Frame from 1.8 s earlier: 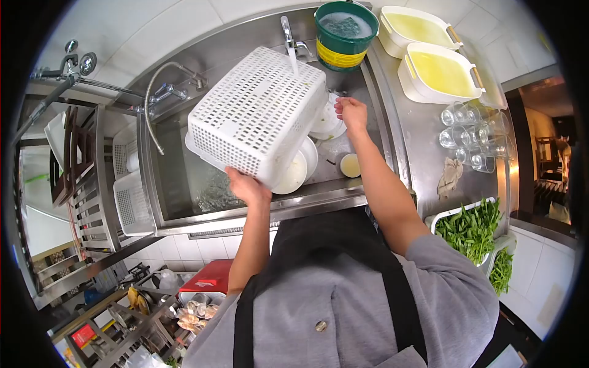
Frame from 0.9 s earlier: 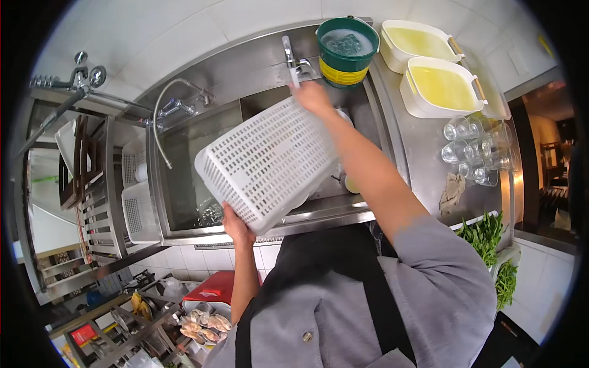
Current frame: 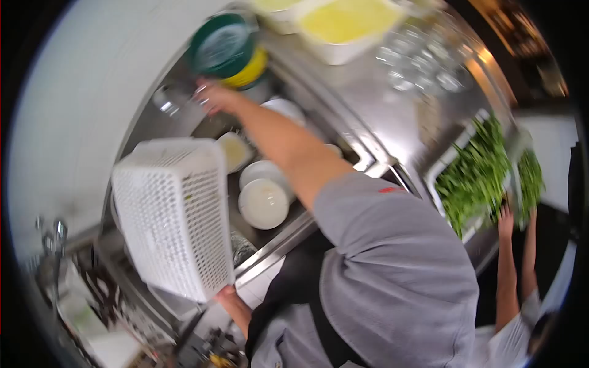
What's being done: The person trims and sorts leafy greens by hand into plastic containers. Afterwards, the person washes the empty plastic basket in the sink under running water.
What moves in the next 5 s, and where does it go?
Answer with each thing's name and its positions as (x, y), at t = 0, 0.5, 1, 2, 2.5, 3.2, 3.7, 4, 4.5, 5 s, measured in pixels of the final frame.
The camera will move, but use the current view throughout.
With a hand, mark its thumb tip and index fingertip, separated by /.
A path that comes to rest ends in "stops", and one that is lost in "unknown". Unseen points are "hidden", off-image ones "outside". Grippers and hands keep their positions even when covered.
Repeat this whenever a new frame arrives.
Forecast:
empty white perforated plastic basket: (175, 216) (202, 201) (196, 191) (186, 174) (192, 179) (197, 189) (222, 191) (237, 182) (205, 198) (221, 193)
left hand: (201, 277)/(204, 265) (197, 258)/(199, 243) (189, 247)/(186, 233) (183, 243)/(178, 234) (191, 249)/(187, 241) (197, 252)/(192, 241) (200, 251)/(201, 236) (211, 241)/(219, 227) (194, 260)/(200, 243) (195, 246)/(208, 233)
right hand: (195, 93)/(196, 87) (209, 95)/(196, 76) (200, 91)/(199, 80) (200, 84)/(201, 91) (209, 90)/(210, 96) (191, 118)/(195, 112) (245, 99)/(258, 113) (267, 113)/(265, 124) (221, 127)/(225, 128) (214, 111)/(225, 113)

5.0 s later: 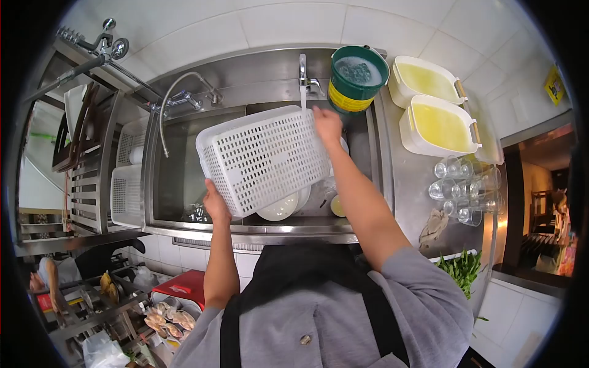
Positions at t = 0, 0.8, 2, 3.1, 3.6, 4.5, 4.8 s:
empty white perforated plastic basket: (264, 160) (190, 181) (121, 246) (215, 133) (266, 171) (339, 249) (370, 313)
white basket of leafy greens: (460, 271) (460, 271) (460, 271) (460, 271) (411, 320) (409, 330) outside
left hand: (206, 178)/(221, 179) (170, 242)/(180, 224) (144, 292)/(146, 274) (174, 162)/(177, 146) (210, 178)/(212, 158) (264, 227)/(263, 214) (314, 283)/(319, 285)
right hand: (315, 105)/(317, 113) (309, 75)/(314, 65) (257, 165)/(257, 170) (363, 301)/(359, 298) (390, 320)/(393, 316) (385, 340)/(394, 336) outside

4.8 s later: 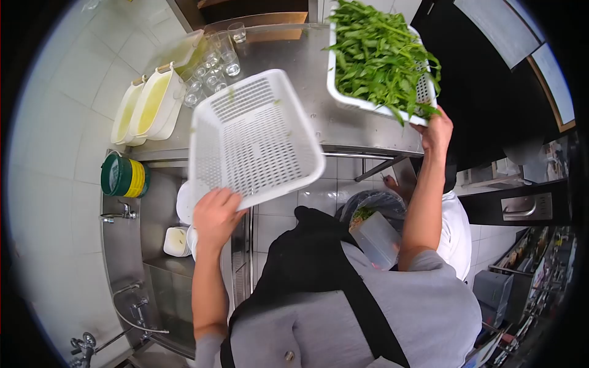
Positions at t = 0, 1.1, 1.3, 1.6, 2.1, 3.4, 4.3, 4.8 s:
empty white perforated plastic basket: (253, 143) (286, 105) stops
white basket of leafy greens: (382, 63) (142, 158) (144, 303) outside outside outside outside outside
left hand: (244, 208)/(236, 202) (180, 237)/(135, 250) (235, 328)/(186, 355) (269, 360)/outside (278, 344)/outside (313, 365)/(304, 358) outside outside
right hand: (430, 106)/(423, 96) (216, 89)/(205, 92) (167, 208)/(159, 219) (165, 294)/(164, 298) (195, 271)/(186, 277) (236, 318)/(241, 320) (240, 316)/(254, 315) (236, 295)/(249, 296)

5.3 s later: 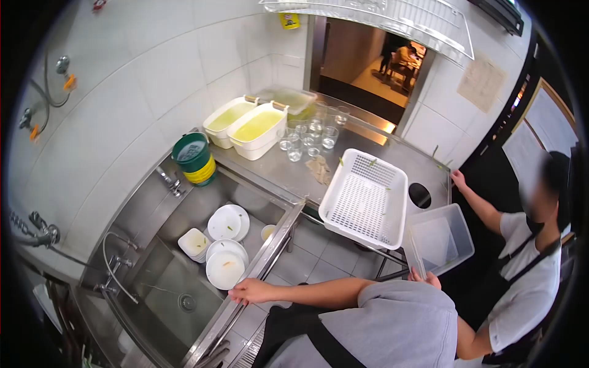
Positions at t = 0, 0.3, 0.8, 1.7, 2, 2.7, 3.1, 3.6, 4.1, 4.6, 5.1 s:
empty white perforated plastic basket: (365, 198) (365, 198) (365, 198) (336, 193) (252, 209) (179, 257) (174, 255) (180, 247) (187, 243) stops
left hand: outside/(155, 365) (229, 325)/(226, 326) (241, 287)/(243, 300) (303, 249)/(309, 237) (241, 269)/(239, 267) (204, 308)/(202, 308) (203, 304)/(201, 304) (209, 288)/(208, 288) (216, 283)/(214, 283) stops
right hand: (228, 290)/(234, 298) (244, 277)/(250, 286) (393, 205)/(391, 202) (332, 255)/(330, 246) (278, 206)/(273, 198) (176, 206)/(173, 205) (160, 219)/(157, 217) (223, 218)/(223, 220) (233, 228)/(235, 228) (236, 237)/(235, 236) (213, 233)/(214, 233)

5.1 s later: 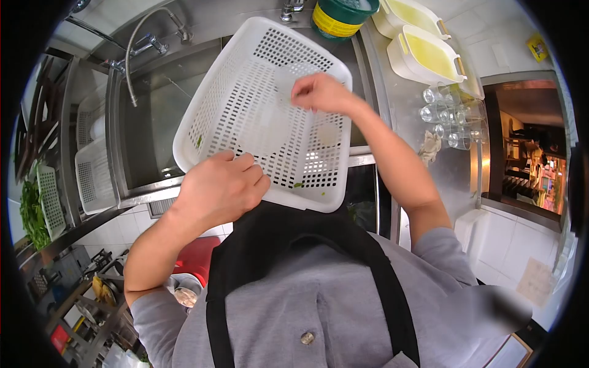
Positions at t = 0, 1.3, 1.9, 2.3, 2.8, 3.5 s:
empty white perforated plastic basket: (265, 115) (259, 111) (283, 101) (278, 103) (256, 62) (340, 104)
left hand: (248, 187)/(248, 185) (234, 186)/(235, 182) (259, 168)/(259, 167) (249, 162)/(248, 158) (202, 74)/(203, 74) (288, 72)/(299, 76)
right hand: (295, 102)/(295, 101) (341, 107)/(350, 97) (296, 163)/(297, 162) (367, 73)/(364, 75) (348, 111)/(349, 112) (344, 241)/(346, 237)

